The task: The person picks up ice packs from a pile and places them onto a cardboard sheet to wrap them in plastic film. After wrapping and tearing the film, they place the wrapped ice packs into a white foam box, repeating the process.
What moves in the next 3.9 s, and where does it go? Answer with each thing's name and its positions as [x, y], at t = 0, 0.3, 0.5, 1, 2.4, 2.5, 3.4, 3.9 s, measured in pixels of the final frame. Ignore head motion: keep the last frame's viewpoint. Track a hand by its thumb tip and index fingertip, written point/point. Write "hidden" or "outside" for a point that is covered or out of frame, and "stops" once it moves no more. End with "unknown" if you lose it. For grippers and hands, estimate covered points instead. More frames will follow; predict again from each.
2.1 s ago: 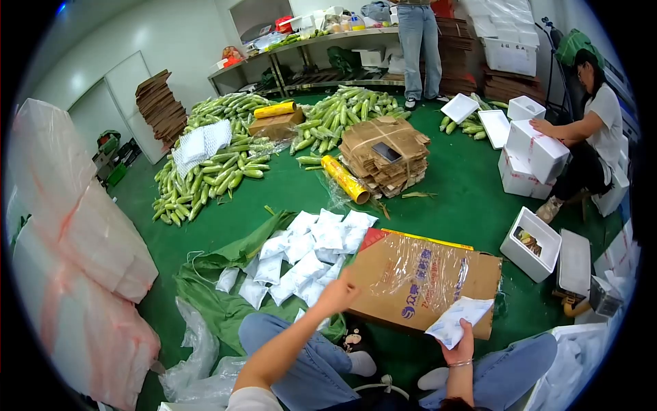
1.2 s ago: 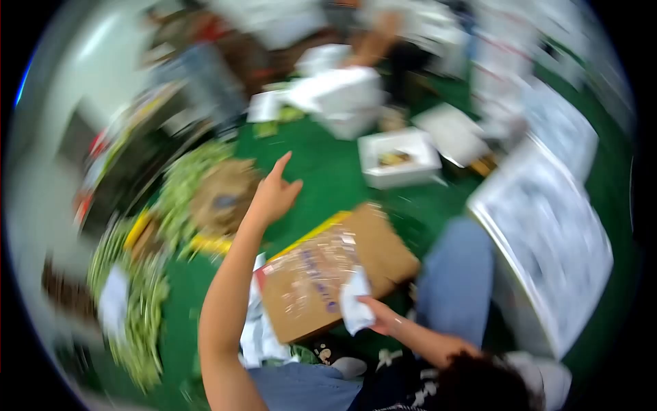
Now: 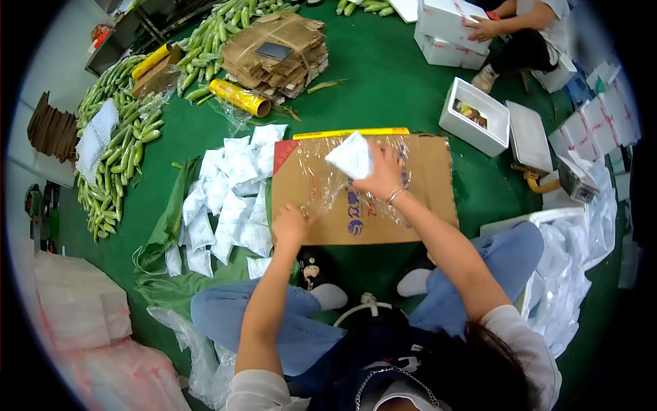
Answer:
white ice pack: [350, 156] [343, 181] [343, 188] [363, 174] [358, 206] [362, 215] [323, 260] [330, 330]
clear plastic film: [334, 185] [338, 178] [351, 166] [354, 159] [348, 177] [350, 178] [360, 172] [360, 172]
left hand: [313, 214]/[291, 211] [313, 209]/[315, 214] [337, 182]/[335, 181] [350, 189]/[363, 155] [372, 196]/[352, 179] [374, 198]/[355, 194] [293, 256]/[282, 243] [362, 294]/[368, 312]
right hand: [359, 184]/[375, 142] [357, 204]/[358, 164] [355, 211]/[348, 169] [370, 214]/[387, 191] [350, 173]/[345, 182] [352, 180]/[350, 185] [346, 249]/[363, 210] [334, 337]/[345, 317]

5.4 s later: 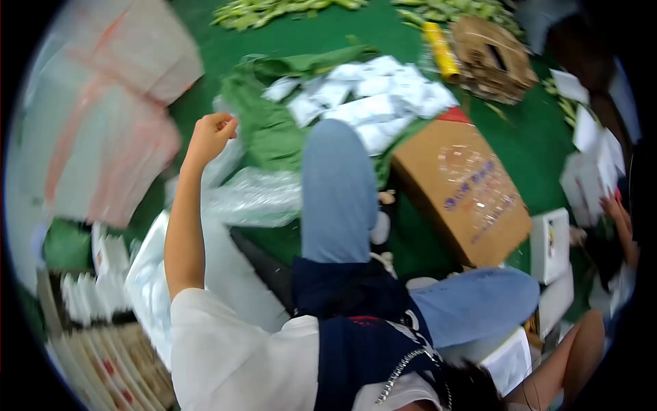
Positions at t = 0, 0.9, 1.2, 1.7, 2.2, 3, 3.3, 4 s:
white ice pack: [361, 110] [384, 98] [483, 144] [485, 168] [488, 182] [444, 212] [469, 204] [360, 276]
clear plastic film: [474, 187] [474, 187] [474, 187] [474, 178] [478, 175] [460, 199] [469, 187] [471, 191]
left hand: [232, 122]/[231, 126] [388, 94]/[385, 94] [483, 140]/[481, 134] [451, 167]/[443, 169] [474, 177]/[490, 166] [469, 214]/[449, 209] [473, 206]/[474, 190] [391, 288]/[365, 274]

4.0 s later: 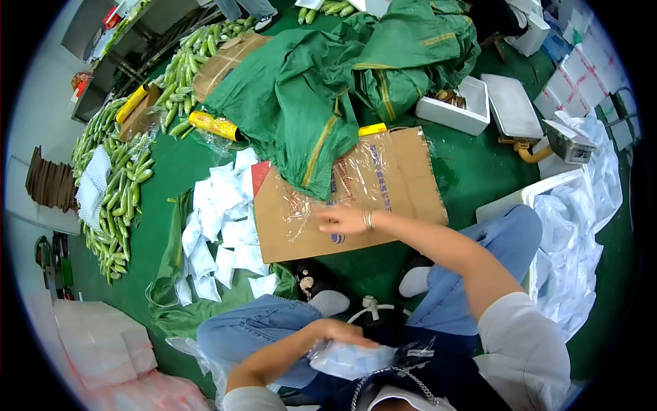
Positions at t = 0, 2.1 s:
green woven sack: [416, 57] [406, 37]
left hand: [373, 348]/[352, 354] [145, 291]/[127, 280]
right hand: [320, 231]/[315, 218] [390, 64]/[403, 67]

